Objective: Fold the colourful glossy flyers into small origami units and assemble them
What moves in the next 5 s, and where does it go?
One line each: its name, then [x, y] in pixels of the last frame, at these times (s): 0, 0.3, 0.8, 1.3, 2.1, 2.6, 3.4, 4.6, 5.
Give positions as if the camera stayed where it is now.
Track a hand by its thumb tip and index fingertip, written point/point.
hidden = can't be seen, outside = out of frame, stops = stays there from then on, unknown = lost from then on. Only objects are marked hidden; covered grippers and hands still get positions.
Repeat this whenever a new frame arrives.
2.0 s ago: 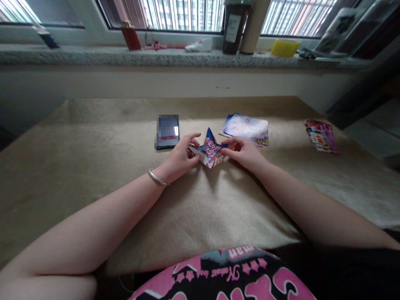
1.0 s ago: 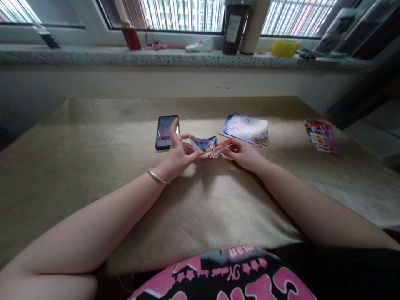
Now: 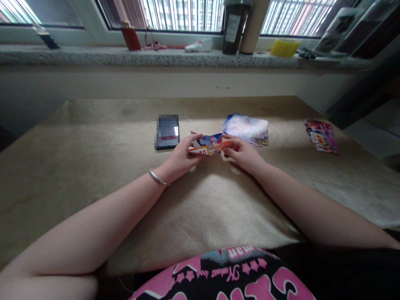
folded colourful glossy flyer: [209, 145] [208, 143] [208, 142] [208, 145] [208, 145] [206, 143] [199, 135] stops
left hand: [205, 156]/[204, 137] [203, 155]/[199, 131] [200, 148]/[195, 125] [198, 144]/[195, 134] [201, 153]/[187, 122] [197, 154]/[182, 121] [192, 142]/[189, 136] [197, 140]/[195, 142] [200, 142]/[195, 139]
right hand: [223, 150]/[219, 148] [220, 147]/[222, 153] [221, 148]/[220, 150] [221, 149]/[217, 147] [217, 149]/[221, 144] [218, 148]/[221, 145] [207, 140]/[211, 139] [206, 142]/[206, 141] [208, 138]/[209, 138]

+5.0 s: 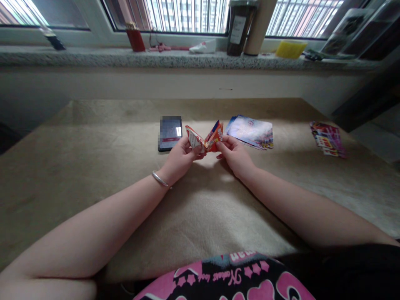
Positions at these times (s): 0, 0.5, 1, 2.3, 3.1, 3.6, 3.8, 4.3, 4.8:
folded colourful glossy flyer: [205, 141] [205, 141] [205, 141] [206, 146] [207, 146] [207, 148] [207, 150] [207, 153] [208, 154]
left hand: [206, 146]/[201, 143] [204, 148]/[200, 141] [208, 153]/[204, 146] [205, 161]/[206, 147] [209, 149]/[205, 151] [207, 150]/[201, 149] [209, 152]/[203, 149] stops
right hand: [214, 143]/[215, 142] [212, 146]/[214, 144] [208, 150]/[210, 145] [206, 161]/[206, 151] [211, 147]/[212, 147] [212, 147]/[213, 147] [210, 149]/[213, 150] stops

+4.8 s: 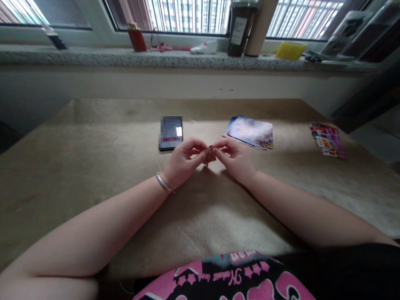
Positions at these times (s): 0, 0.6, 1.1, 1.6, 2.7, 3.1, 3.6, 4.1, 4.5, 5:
folded colourful glossy flyer: [210, 154] [210, 157] [209, 156] [210, 150] [210, 144] [209, 141] [210, 143] [207, 149] [209, 154] [209, 156]
right hand: [211, 150]/[213, 151] [210, 154]/[212, 154] [210, 154]/[212, 153] [208, 152]/[211, 151] [209, 149]/[212, 145] [207, 157]/[210, 145] [209, 159]/[210, 146] [207, 154]/[210, 152] stops

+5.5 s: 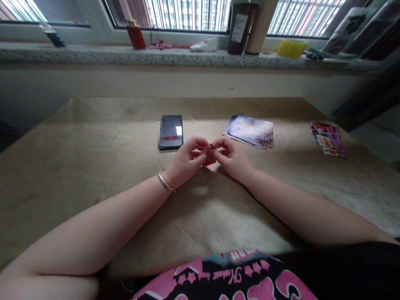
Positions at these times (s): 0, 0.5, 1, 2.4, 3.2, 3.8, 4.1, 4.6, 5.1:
left hand: [210, 154]/[207, 149] [211, 151]/[207, 148] [211, 150]/[208, 148] [204, 156]/[210, 155] [202, 162]/[209, 161] [202, 164]/[212, 163] [201, 165]/[214, 162] [197, 168]/[212, 166] [198, 167]/[214, 167]
right hand: [209, 151]/[212, 150] [209, 150]/[214, 146] [210, 148]/[215, 144] [208, 156]/[208, 150] [208, 161]/[209, 152] [214, 163]/[211, 165] [217, 164]/[209, 166] [221, 163]/[214, 166] [220, 165]/[214, 167]

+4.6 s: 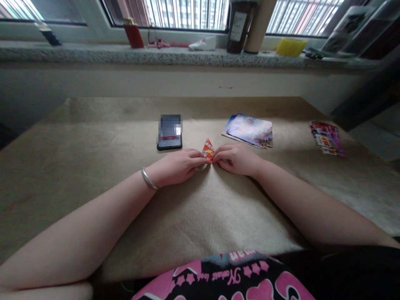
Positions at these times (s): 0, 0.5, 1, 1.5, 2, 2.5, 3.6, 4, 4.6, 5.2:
left hand: [194, 167]/[210, 165] [196, 166]/[212, 166] [197, 168]/[213, 163] [196, 171]/[211, 163] [196, 169]/[212, 164] [194, 168]/[211, 157] [193, 163]/[205, 157] [199, 166]/[210, 161] [199, 161]/[206, 159] [201, 159]/[198, 160]
right hand: [219, 162]/[212, 165] [218, 164]/[212, 166] [220, 160]/[214, 162] [215, 159]/[205, 156] [213, 155]/[205, 145] [211, 151]/[206, 142] [217, 153]/[216, 154] [211, 163]/[208, 153] [212, 163]/[207, 162] [215, 156]/[213, 158]

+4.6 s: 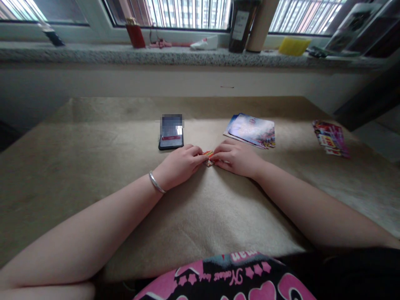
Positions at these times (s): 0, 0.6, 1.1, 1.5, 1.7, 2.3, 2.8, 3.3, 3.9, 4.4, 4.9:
left hand: [202, 162]/[209, 159] [204, 159]/[201, 161] [201, 158]/[200, 159] [201, 158]/[200, 159] [202, 158]/[201, 159] [201, 158]/[203, 158] [203, 158]/[205, 157] [205, 158]/[200, 161] [199, 158]/[196, 160] [192, 158]/[190, 158] [196, 158]/[193, 158]
right hand: [215, 163]/[210, 162] [218, 157]/[216, 158] [222, 158]/[222, 159] [219, 159]/[219, 159] [219, 159]/[219, 159] [216, 158]/[213, 154] [215, 159]/[214, 158] [210, 158]/[212, 160] [217, 158]/[218, 158] [220, 158]/[221, 158] [220, 158]/[222, 159]

